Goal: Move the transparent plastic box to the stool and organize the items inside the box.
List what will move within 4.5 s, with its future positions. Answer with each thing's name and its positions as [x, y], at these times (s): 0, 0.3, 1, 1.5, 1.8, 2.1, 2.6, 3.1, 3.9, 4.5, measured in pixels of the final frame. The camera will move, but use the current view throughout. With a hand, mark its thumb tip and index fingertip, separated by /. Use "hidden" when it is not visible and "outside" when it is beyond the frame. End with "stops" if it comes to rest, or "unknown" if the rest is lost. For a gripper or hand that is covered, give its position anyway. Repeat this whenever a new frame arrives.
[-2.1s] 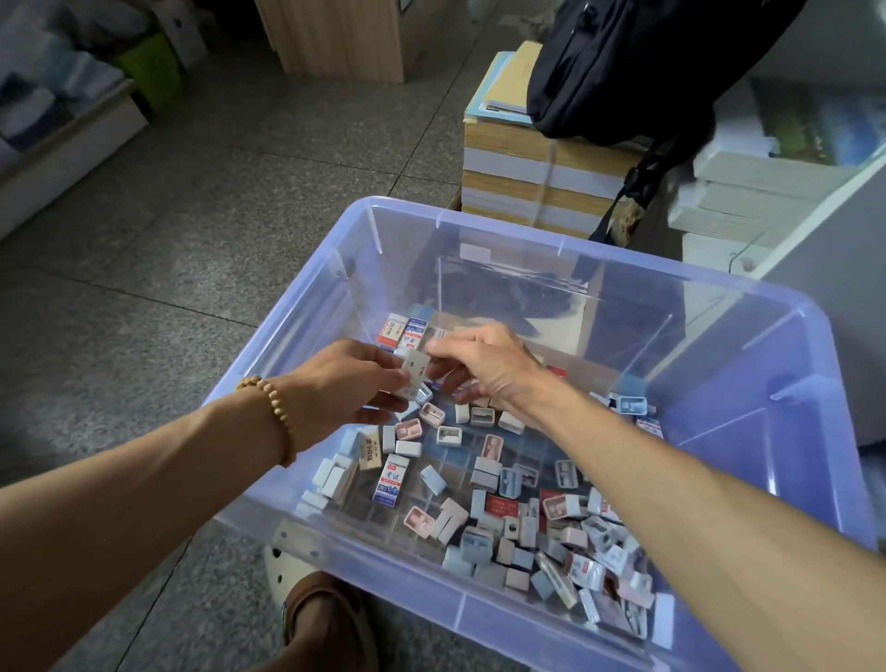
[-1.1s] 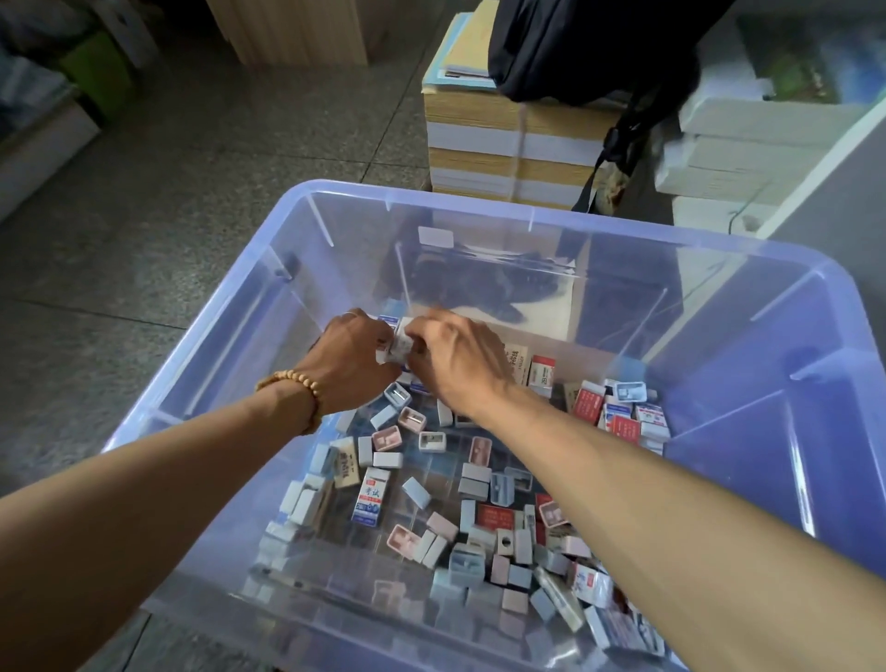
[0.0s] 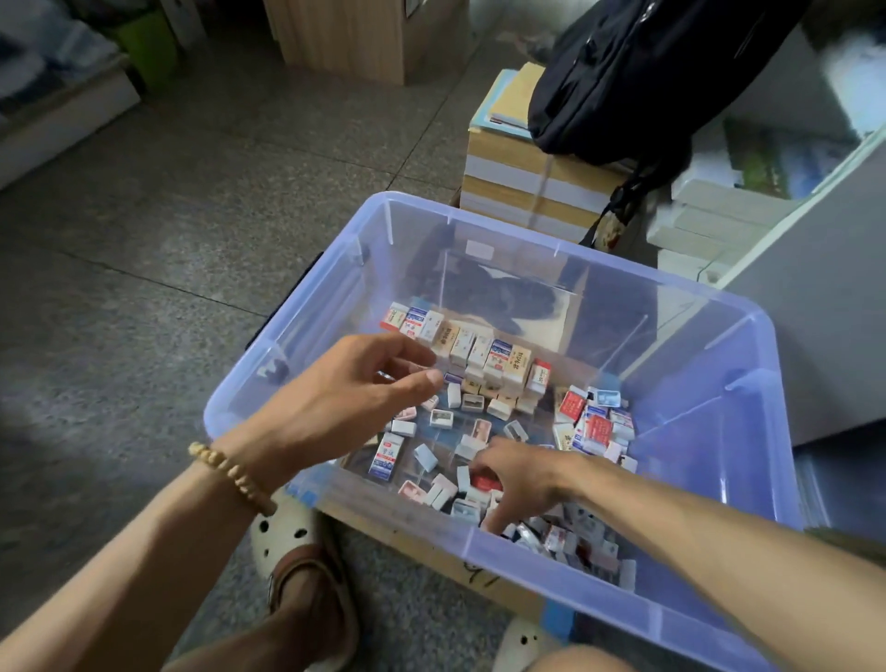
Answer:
white eraser with red print: hidden hidden [473, 512] [496, 375] [447, 354] [455, 337] [445, 337] hidden hidden hidden
red-sleeved eraser: [486, 482] [486, 482] [493, 480] [530, 371] [532, 389] [533, 361] [510, 351] [516, 346] [507, 349] [481, 343]
left hand: [443, 372]/[443, 364] [455, 374]/[452, 367] [474, 378]/[469, 377] [490, 393]/[486, 381] [432, 370]/[437, 363] [446, 358]/[441, 347] [455, 341]/[443, 326] [491, 358]/[499, 322] [465, 357]/[471, 324] [459, 360]/[469, 332]
right hand: [486, 528]/[489, 496] [481, 521]/[472, 473] [477, 508]/[479, 501] [494, 388]/[493, 369] [515, 409]/[510, 382] [512, 367]/[520, 347] [491, 352]/[499, 337] [486, 345]/[490, 330] [501, 344]/[502, 339] [473, 359]/[476, 349]

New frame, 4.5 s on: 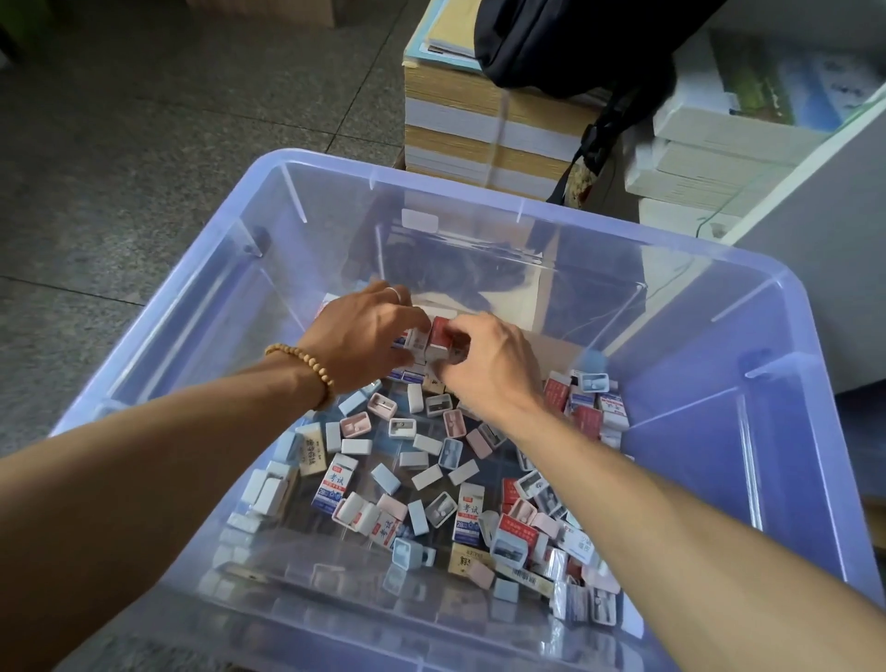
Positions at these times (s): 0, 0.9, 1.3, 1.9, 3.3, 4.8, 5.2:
blue and white eraser: [469, 513] [469, 513] [473, 519] hidden [505, 447] [485, 352] [487, 352]
tan eraser: [467, 560] [467, 560] [467, 560] [463, 571] [479, 425] [463, 345] [463, 345]
blue and white eraser: hidden hidden hidden [409, 488] [438, 414] [446, 382] [480, 335]
blue and white eraser: hidden hidden hidden hidden hidden [424, 374] [451, 337]
left hand: [415, 358]/[425, 322] [381, 521]/[389, 491] [379, 538]/[390, 515] [398, 480]/[413, 470] [409, 428]/[414, 417] [423, 402]/[424, 377] [461, 374]/[449, 352]
right hand: [432, 356]/[435, 342] [470, 525]/[483, 501] [482, 563]/[474, 500] [475, 558]/[456, 552] [480, 431]/[472, 424] [478, 349]/[491, 353] [466, 353]/[469, 363]

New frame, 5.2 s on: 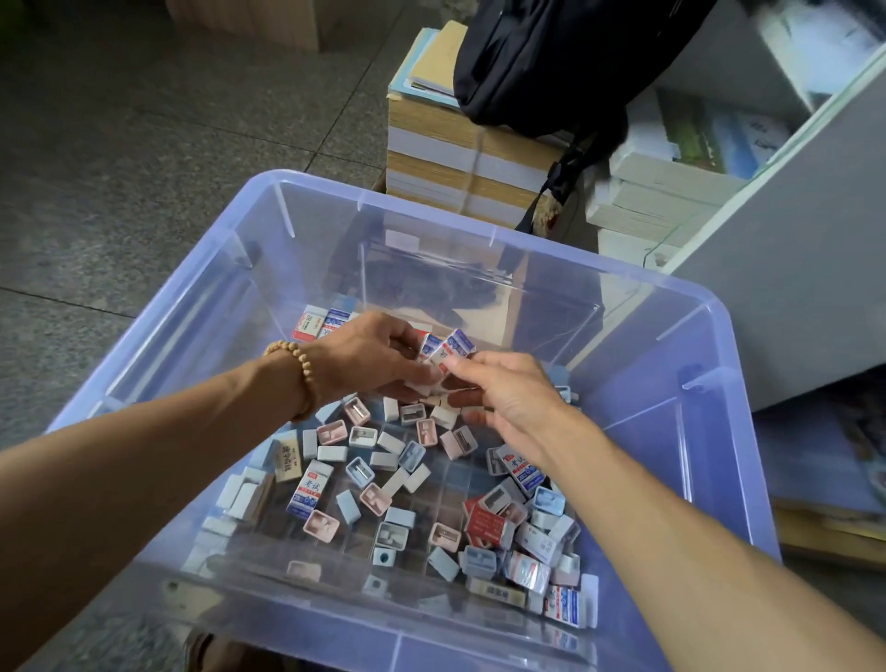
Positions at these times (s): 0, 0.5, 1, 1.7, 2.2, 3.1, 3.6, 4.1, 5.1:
blue and white eraser: [454, 346] [484, 375] stops
blue and white eraser: [428, 348] [407, 355] [400, 356] [343, 331] [311, 318] stops
red-sleeved eraser: hidden hidden hidden hidden hidden [477, 522] [477, 522] [435, 543] [407, 493]
left hand: [436, 382]/[425, 362] [407, 383]/[405, 362] [399, 368]/[392, 369] [327, 389]/[325, 396] [301, 392]/[309, 391] [439, 457]/[441, 447] [448, 522]/[461, 481] [448, 549]/[470, 494] [420, 487]/[464, 448]
right hand: [441, 363]/[444, 373] [485, 376]/[489, 380] [496, 353]/[484, 362] [328, 352]/[353, 313] [301, 336]/[323, 313] [510, 416]/[529, 378] [495, 480]/[506, 427] [490, 502]/[475, 443] [497, 526]/[470, 465]

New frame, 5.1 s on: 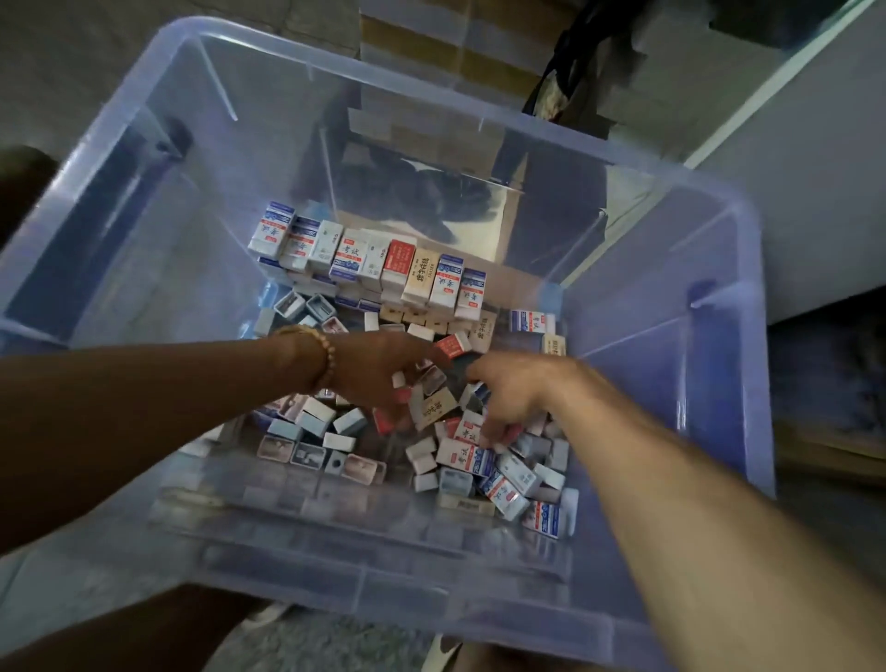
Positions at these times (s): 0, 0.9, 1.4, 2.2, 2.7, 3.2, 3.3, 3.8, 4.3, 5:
red-sleeved eraser: hidden hidden hidden [352, 235] [326, 231] [301, 227] stops
blue and white eraser: hidden hidden hidden [323, 232] [299, 230] [336, 234] [332, 232] [326, 239] stops
blue and white eraser: [464, 456] [464, 456] [434, 391] [360, 208] [321, 213] [363, 229] [359, 230] [372, 236] [354, 249] [352, 248]
tan eraser: [435, 406] [409, 407] [348, 358] [280, 310] [275, 301] [277, 296] [277, 296] [274, 289] [283, 279] [417, 283]
red-sleeved eraser: [389, 413] [372, 422] [313, 402] [258, 371] [257, 357] [263, 348] [260, 354] [262, 341] [281, 329] [298, 320]
left hand: [404, 406]/[450, 368] [394, 429]/[425, 393] [355, 399]/[363, 354] [306, 351]/[287, 307] [307, 335]/[282, 295] [312, 332]/[283, 295] [310, 332]/[284, 296] [310, 321]/[285, 297] [308, 306]/[296, 289] [338, 301]/[335, 299]
right hand: [481, 443]/[456, 385] [473, 470]/[471, 418] [432, 423]/[416, 382] [334, 244]/[339, 237] [302, 231]/[324, 228] [353, 249]/[356, 254] [342, 249]/[349, 249] [377, 243]/[370, 253] [358, 231]/[371, 249] [415, 292]/[415, 285]

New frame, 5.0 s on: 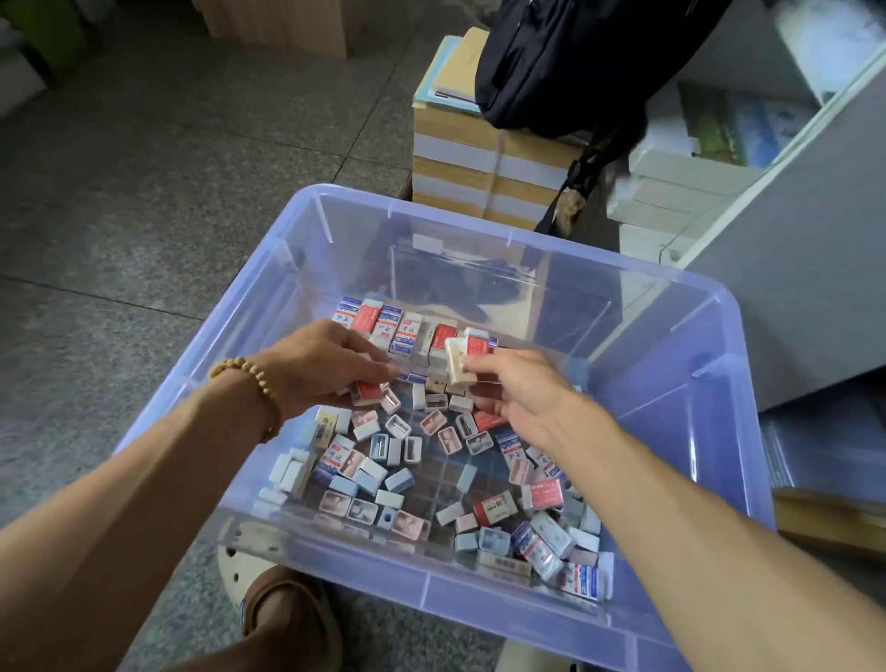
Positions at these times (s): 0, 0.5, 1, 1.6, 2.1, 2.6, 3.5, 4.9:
tan eraser: [458, 360] [428, 338] stops
red-sleeved eraser: [476, 345] [445, 326] [443, 326] [449, 343] stops
red-sleeved eraser: [368, 391] [382, 403] [388, 411] [407, 385] [491, 356] [471, 346] stops
red-sleeved eraser: [544, 495] [544, 495] [544, 495] [544, 495] [544, 495] [544, 495] [544, 495] [511, 521]
left hand: [396, 376]/[393, 374] [401, 378]/[395, 379] [405, 377]/[397, 383] [407, 360]/[394, 367] [446, 356]/[443, 327] [432, 353]/[448, 322] [511, 426]/[511, 400] [439, 485]/[466, 466]
right hand: [457, 368]/[457, 362] [429, 341]/[432, 344] [442, 327]/[445, 342] [450, 332]/[453, 346] [492, 356]/[494, 360] [464, 360]/[468, 344] [548, 417]/[543, 407] [504, 531]/[501, 488]

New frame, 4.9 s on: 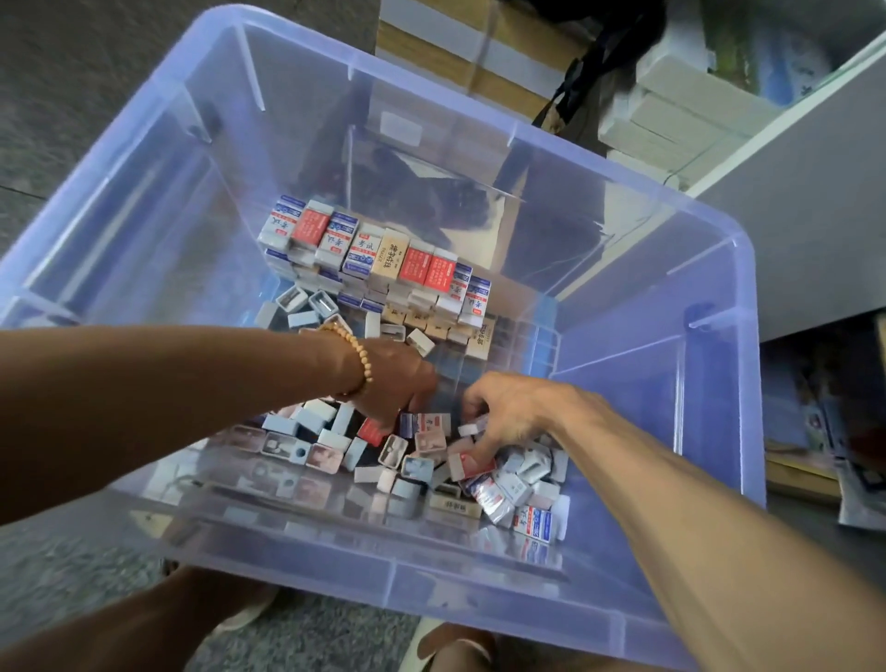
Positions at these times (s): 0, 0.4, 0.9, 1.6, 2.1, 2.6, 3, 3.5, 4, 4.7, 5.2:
red-sleeved eraser: [471, 461] [473, 464] [474, 426] [467, 405] [468, 383] [434, 343] [336, 238] [277, 214] [271, 209] stops
blue and white eraser: hidden [462, 424] [468, 393] [463, 373] [468, 353] [441, 308] [363, 210] [306, 185] [328, 216] [308, 218] [308, 218]
blue and white eraser: hidden hidden hidden [505, 408] [506, 394] [475, 365] [382, 280] hidden hidden [378, 294] [405, 274]
red-sleeved eraser: [372, 431] [372, 431] [386, 452] [402, 452] [403, 458] [390, 413] [303, 327] [291, 299] [290, 295] [292, 272] [341, 234]
left hand: [394, 423]/[424, 403] [392, 447]/[435, 413] [385, 442]/[426, 416] [396, 451]/[427, 425] [385, 460]/[409, 440] [374, 431]/[405, 419] [299, 353]/[308, 339] [305, 325]/[304, 314] [301, 321]/[303, 309] [305, 295]/[298, 300] [310, 320]/[298, 286]
right hand: [463, 471]/[460, 427] [466, 469]/[465, 443] [466, 424]/[469, 416] [452, 398]/[463, 399] [459, 380]/[461, 380] [422, 339]/[417, 334] [328, 247]/[346, 244] [284, 214]/[307, 219] [343, 222]/[353, 233] [299, 238]/[306, 283] [354, 230]/[361, 245]

